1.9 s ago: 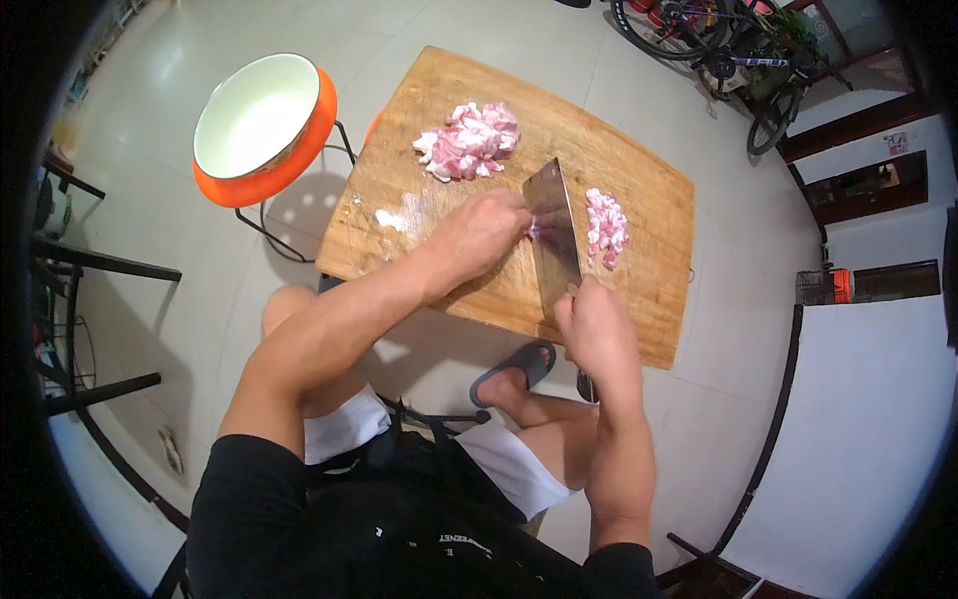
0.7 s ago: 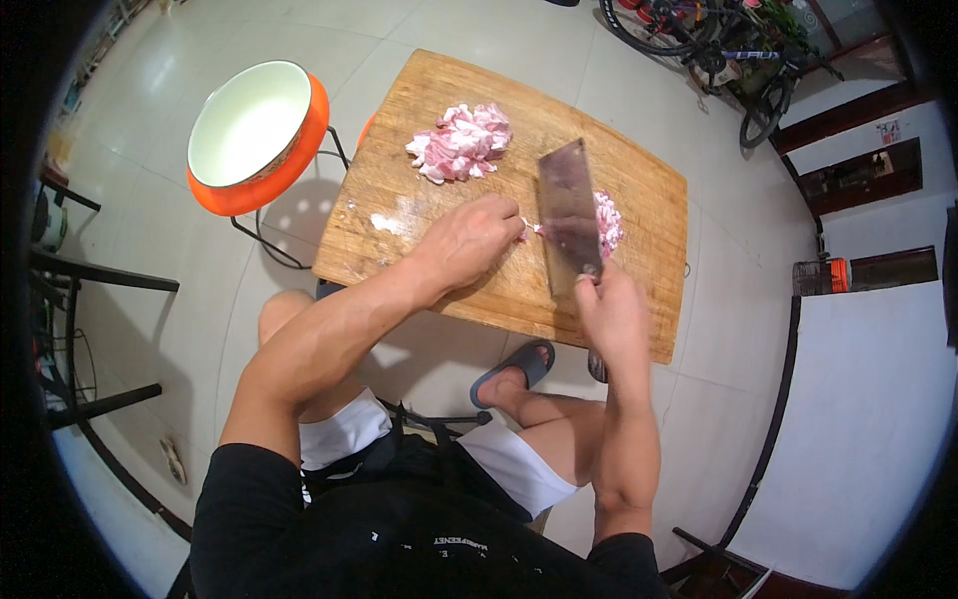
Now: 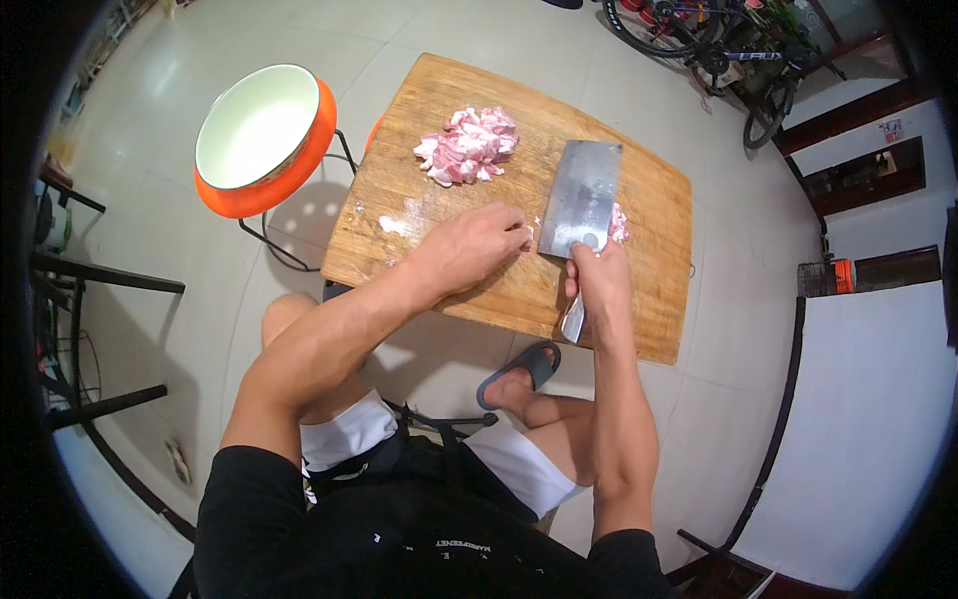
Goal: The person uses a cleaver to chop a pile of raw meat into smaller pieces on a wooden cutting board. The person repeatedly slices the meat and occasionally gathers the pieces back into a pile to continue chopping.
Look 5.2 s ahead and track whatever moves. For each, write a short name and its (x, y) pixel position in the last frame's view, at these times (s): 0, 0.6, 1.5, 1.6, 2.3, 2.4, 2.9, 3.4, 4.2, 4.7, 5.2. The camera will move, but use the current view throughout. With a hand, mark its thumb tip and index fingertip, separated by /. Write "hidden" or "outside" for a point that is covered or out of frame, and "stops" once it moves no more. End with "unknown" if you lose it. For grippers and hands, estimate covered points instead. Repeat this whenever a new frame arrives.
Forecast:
steel cleaver: (579, 204) (557, 216) (544, 226) (542, 217) (545, 226) (544, 232) (539, 225) (573, 220) (546, 234) (545, 239) (578, 217)
right hand: (576, 245)/(569, 254) (570, 276)/(575, 280) (558, 286)/(566, 294) (557, 277)/(563, 285) (564, 287)/(570, 294) (564, 293)/(572, 301) (555, 284)/(564, 295) (583, 261)/(584, 270) (575, 293)/(585, 297) (566, 298)/(575, 300) (582, 256)/(582, 261)

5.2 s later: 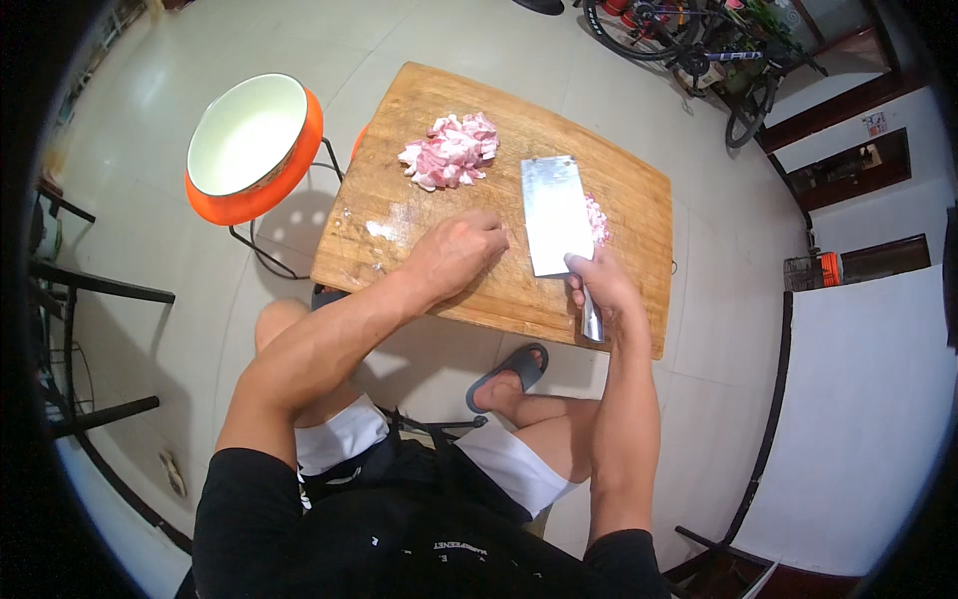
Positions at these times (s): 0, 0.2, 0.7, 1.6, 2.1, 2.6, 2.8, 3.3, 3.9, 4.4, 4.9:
steel cleaver: (558, 219) (573, 219) (525, 239) (552, 218) (527, 228) (506, 210) (502, 206) (512, 213) (569, 226) (536, 231) (508, 204)
small handful of raw pork strips: hidden hidden hidden (500, 252) (494, 244) hidden hidden hidden (509, 219) (504, 224) (503, 237)
left hand: (500, 252)/(498, 245) (499, 251)/(497, 242) (497, 252)/(493, 247) (497, 253)/(496, 241) (488, 253)/(487, 243) (485, 254)/(482, 249) (484, 249)/(480, 244) (486, 250)/(484, 241) (507, 229)/(502, 219) (497, 243)/(493, 235) (489, 239)/(492, 237)
right hand: (564, 256)/(564, 261) (580, 261)/(579, 262) (548, 294)/(557, 295) (564, 255)/(566, 266) (555, 282)/(562, 282) (529, 276)/(537, 277) (524, 267)/(532, 266) (534, 264)/(541, 263) (580, 262)/(577, 270) (566, 281)/(577, 279) (535, 261)/(547, 265)

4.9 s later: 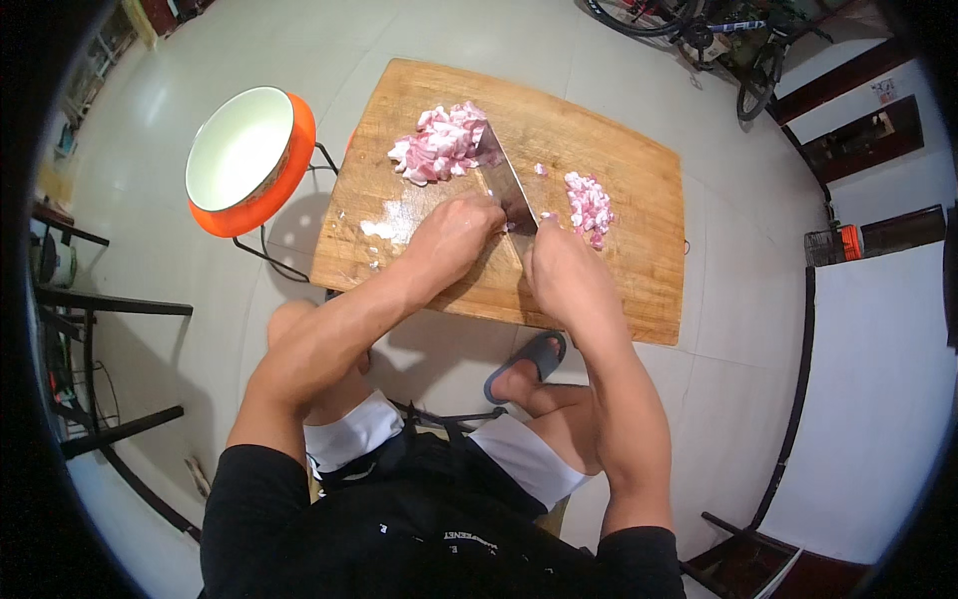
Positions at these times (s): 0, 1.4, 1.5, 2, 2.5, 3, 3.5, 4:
steel cleaver: (506, 192) (514, 187) (521, 208) (556, 204) (572, 200) (521, 163) (567, 205) (535, 206)
small handful of raw pork strips: (504, 226) (508, 221) (508, 221) (516, 215) (517, 220) (524, 223) (506, 223) (501, 223)
left hand: (490, 229)/(493, 227) (497, 225)/(494, 218) (499, 226)/(497, 219) (504, 227)/(504, 221) (505, 231)/(502, 223) (512, 229)/(512, 221) (500, 225)/(493, 213) (491, 227)/(490, 216)
right hand: (537, 249)/(550, 252) (535, 240)/(547, 243) (540, 259)/(551, 263) (565, 240)/(566, 256) (589, 242)/(601, 241) (544, 215)/(555, 216) (578, 238)/(582, 251) (568, 258)/(578, 250)

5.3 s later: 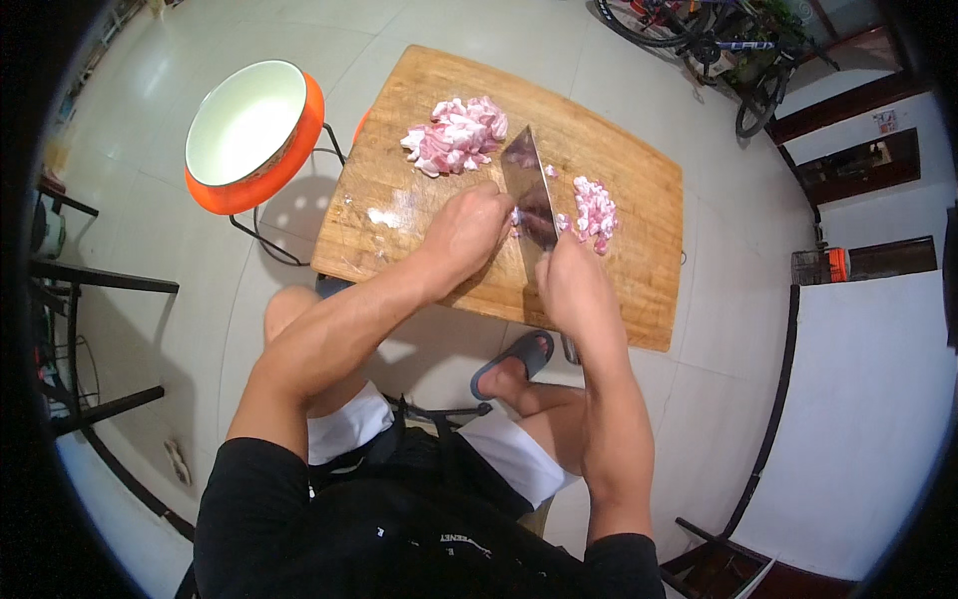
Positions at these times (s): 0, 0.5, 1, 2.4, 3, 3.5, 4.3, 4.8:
steel cleaver: (530, 198) (557, 206) (579, 214) (516, 183) (578, 207) (534, 212) (570, 208) (535, 228)
left hand: (505, 219)/(501, 212) (510, 221)/(501, 219) (512, 222)/(502, 218) (498, 241)/(491, 239) (513, 233)/(503, 230) (511, 235)/(506, 233) (509, 235)/(505, 230) (498, 233)/(496, 227)
right hand: (549, 257)/(559, 262) (563, 243)/(564, 255) (596, 264)/(602, 264) (536, 240)/(545, 245) (594, 254)/(600, 249) (555, 271)/(563, 272) (579, 245)/(574, 254) (562, 278)/(573, 278)

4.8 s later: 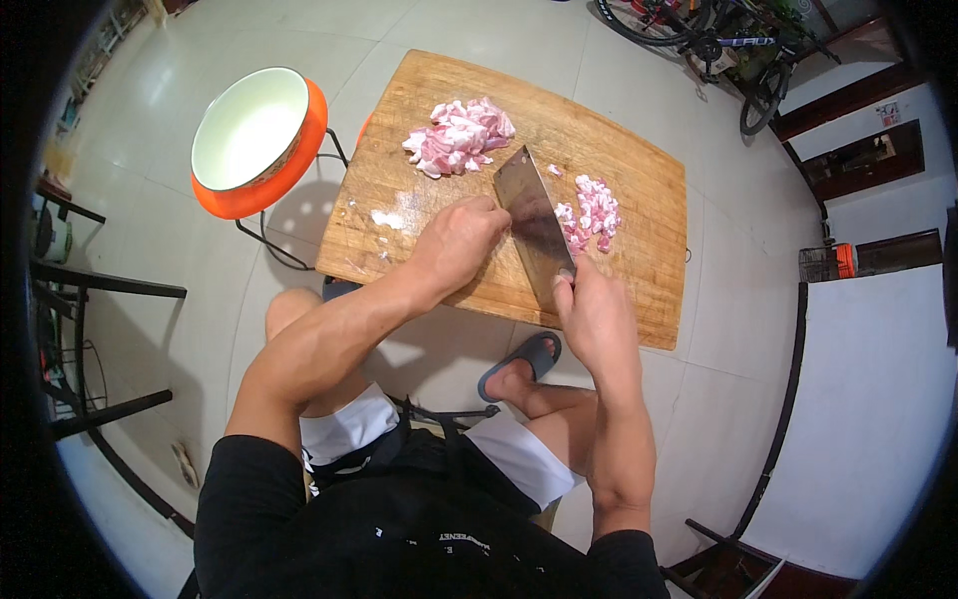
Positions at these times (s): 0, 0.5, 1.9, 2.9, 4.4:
steel cleaver: (534, 226) (519, 192) (591, 213) (564, 220) (641, 190)
dark pink piece of raw pork: hidden hidden hidden (493, 142) (520, 223)
left hand: (499, 233)/(497, 227) (499, 225)/(496, 222) (543, 230)/(535, 226) (489, 174)/(482, 164) (522, 225)/(523, 210)
right hand: (562, 276)/(573, 276) (540, 249)/(553, 253) (602, 245)/(605, 251) (580, 256)/(579, 258) (612, 244)/(619, 240)

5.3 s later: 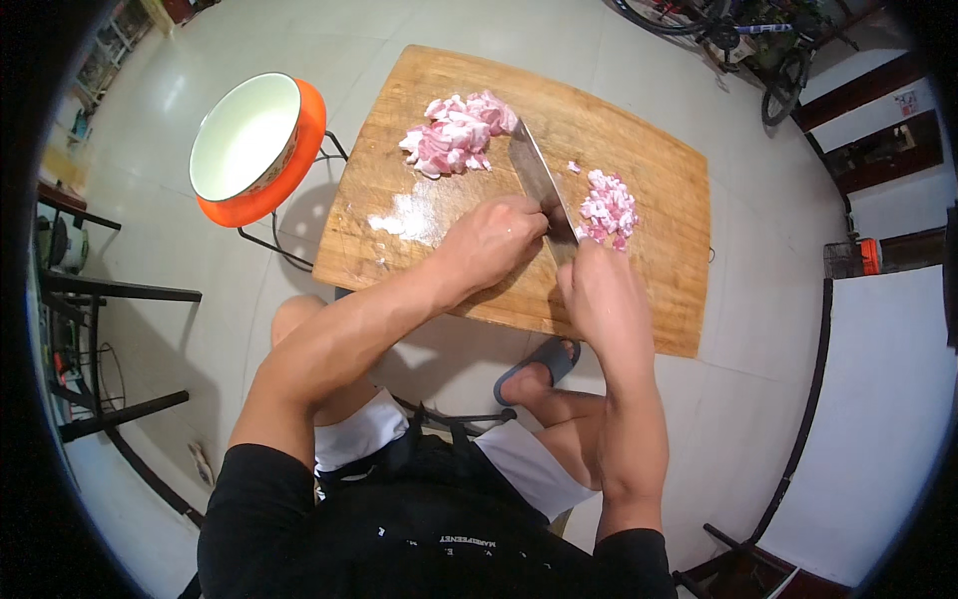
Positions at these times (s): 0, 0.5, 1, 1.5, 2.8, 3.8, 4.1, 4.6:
steel cleaver: (545, 192) (573, 213) (555, 219) (537, 184) (566, 191) (546, 209) (566, 194) (558, 208)
dark pink piece of raw pork: (533, 220) (535, 218) (532, 221) hidden (536, 242) (534, 239) (533, 238) hidden
left hand: (535, 243)/(530, 235) (531, 238)/(529, 227) (523, 235)/(520, 228) (528, 246)/(523, 241) (530, 259)/(529, 252) (527, 243)/(522, 240) (527, 255)/(521, 252) (527, 241)/(522, 239)
right hand: (572, 266)/(582, 275) (600, 273)/(599, 280) (585, 288)/(594, 290) (571, 248)/(581, 254) (582, 247)/(577, 255) (576, 279)/(590, 283) (585, 244)/(581, 257) (590, 274)/(597, 270)

